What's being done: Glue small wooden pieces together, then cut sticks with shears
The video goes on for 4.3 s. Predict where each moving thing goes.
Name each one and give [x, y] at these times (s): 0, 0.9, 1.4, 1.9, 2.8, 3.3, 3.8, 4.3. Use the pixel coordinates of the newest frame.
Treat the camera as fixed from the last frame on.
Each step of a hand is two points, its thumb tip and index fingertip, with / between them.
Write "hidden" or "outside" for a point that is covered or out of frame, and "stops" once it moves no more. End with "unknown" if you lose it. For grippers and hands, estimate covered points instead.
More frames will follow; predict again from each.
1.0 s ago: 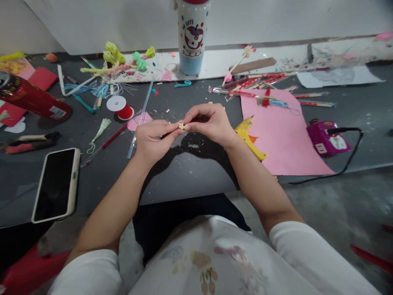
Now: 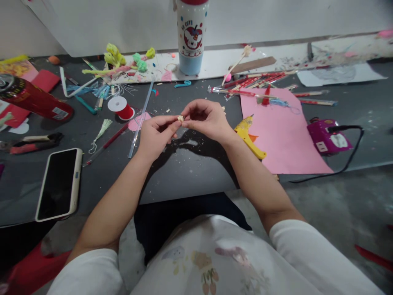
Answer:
left hand: [181, 122]/[182, 117] [187, 130]/[183, 129] [186, 130]/[184, 126] [182, 123]/[183, 120] [141, 100]/[147, 102] [162, 113]/[151, 113] [178, 120]/[176, 125] [179, 124]/[178, 127]
right hand: [180, 126]/[183, 116] [181, 132]/[183, 124] [181, 132]/[183, 123] [178, 128]/[177, 117] [179, 131]/[177, 123] [179, 126]/[175, 117] [179, 126]/[176, 119] [177, 130]/[174, 120]

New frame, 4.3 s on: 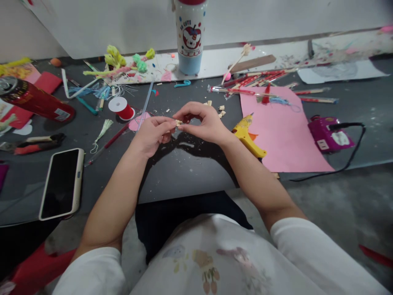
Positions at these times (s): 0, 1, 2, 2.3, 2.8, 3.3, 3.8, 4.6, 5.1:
small glued wooden stick bundle: [178, 123] [177, 121] [177, 118] [179, 121] [179, 120] [178, 119] [173, 113] stops
yellow hot glue gun: [244, 129] [244, 129] [244, 129] [241, 131] [241, 130] [255, 101] [226, 100] [217, 110] [217, 110]
left hand: [179, 123]/[178, 126] [178, 124]/[171, 130] [179, 122]/[178, 123] [180, 124]/[179, 125] [181, 124]/[178, 125] [180, 123]/[179, 123] [174, 116]/[167, 125] [173, 111]/[166, 126] [173, 112]/[167, 125]
right hand: [176, 129]/[174, 120] [178, 125]/[176, 119] [240, 114]/[240, 116] [244, 140]/[255, 136] [241, 142]/[251, 135] [257, 107]/[246, 120] [227, 109]/[213, 120] [218, 120]/[212, 134] [218, 120]/[213, 134]

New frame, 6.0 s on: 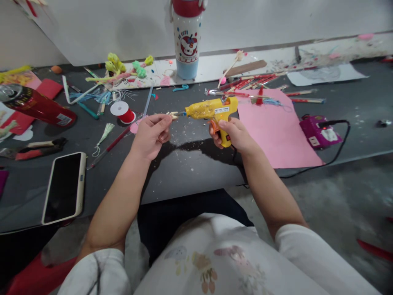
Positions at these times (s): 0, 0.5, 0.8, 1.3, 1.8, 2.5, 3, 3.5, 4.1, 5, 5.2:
small glued wooden stick bundle: [173, 115] [173, 116] [174, 116] [174, 116] [174, 116] [174, 116] [174, 115] [176, 117] [168, 114] [154, 110] [155, 110]
yellow hot glue gun: [216, 111] [216, 111] [215, 112] [216, 111] [217, 111] [216, 111] [217, 111] [217, 114] [246, 121] [235, 128] [235, 128]
left hand: [175, 115]/[171, 125] [175, 116]/[173, 121] [177, 118]/[170, 128] [177, 117]/[168, 129] [176, 115]/[168, 127] [175, 117]/[170, 126] [174, 116]/[171, 121] [177, 119]/[175, 118] [171, 113]/[168, 114] [156, 109]/[157, 111] [156, 109]/[157, 111]
right hand: [217, 121]/[212, 134] [218, 121]/[213, 134] [217, 122]/[213, 134] [218, 121]/[213, 134] [217, 121]/[214, 134] [218, 121]/[213, 133] [218, 120]/[214, 133] [217, 123]/[210, 131] [240, 130]/[242, 129] [174, 111]/[172, 112] [171, 112]/[169, 113]

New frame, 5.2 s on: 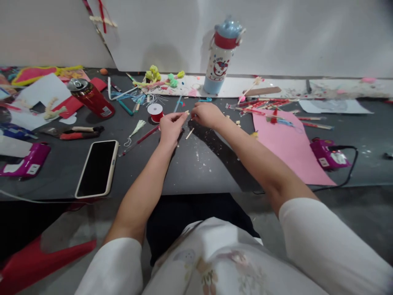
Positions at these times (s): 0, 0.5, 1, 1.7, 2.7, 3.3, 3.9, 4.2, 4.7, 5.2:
small glued wooden stick bundle: [187, 113] [187, 112] [190, 114] [204, 119] [208, 122] [209, 123] stops
short wooden stick piece: hidden hidden [201, 121] [211, 121] [212, 122] [212, 123] hidden hidden hidden hidden
left hand: [188, 112]/[188, 115] [188, 112]/[188, 114] [193, 114]/[192, 116] [205, 119]/[203, 120] [208, 122]/[206, 123] [209, 124]/[206, 124] [210, 124]/[207, 126] [209, 124]/[206, 127] [210, 127]/[206, 128] [207, 126]/[206, 127]
right hand: [196, 117]/[193, 118] [193, 117]/[193, 119] [206, 123]/[201, 121] [212, 122]/[211, 121] [212, 125]/[213, 119] [212, 126]/[217, 121] [212, 125]/[215, 121] [213, 124]/[216, 121] [214, 127]/[210, 122] [211, 129]/[206, 125]

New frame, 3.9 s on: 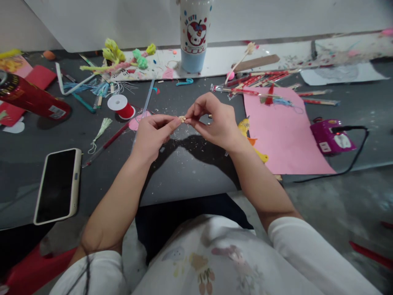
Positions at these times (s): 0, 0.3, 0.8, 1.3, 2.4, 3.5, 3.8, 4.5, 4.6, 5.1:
left hand: [184, 119]/[181, 121] [183, 119]/[180, 122] [185, 123]/[182, 124] [182, 122]/[181, 123] [185, 123]/[184, 122] [185, 121]/[182, 130] [184, 121]/[182, 129] [183, 118]/[180, 125] [182, 117]/[179, 125] [180, 115]/[182, 120]
right hand: [186, 120]/[190, 114] [187, 120]/[191, 114] [188, 124]/[184, 116] [185, 127]/[179, 121] [186, 123]/[180, 119] [183, 123]/[181, 117] [183, 123]/[181, 119] [184, 119]/[182, 114] [183, 118]/[182, 116] [195, 104]/[194, 108]

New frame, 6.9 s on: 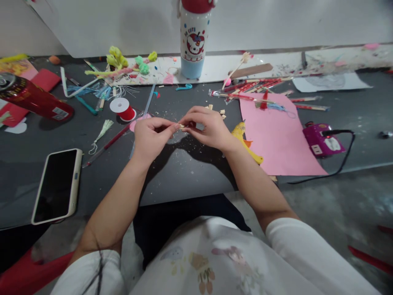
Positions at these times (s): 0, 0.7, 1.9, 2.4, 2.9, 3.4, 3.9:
left hand: [179, 125]/[178, 127] [170, 128]/[168, 129] [177, 122]/[177, 127] [177, 124]/[175, 129] [180, 131]/[184, 124] [180, 129]/[185, 122] [179, 128]/[184, 122]

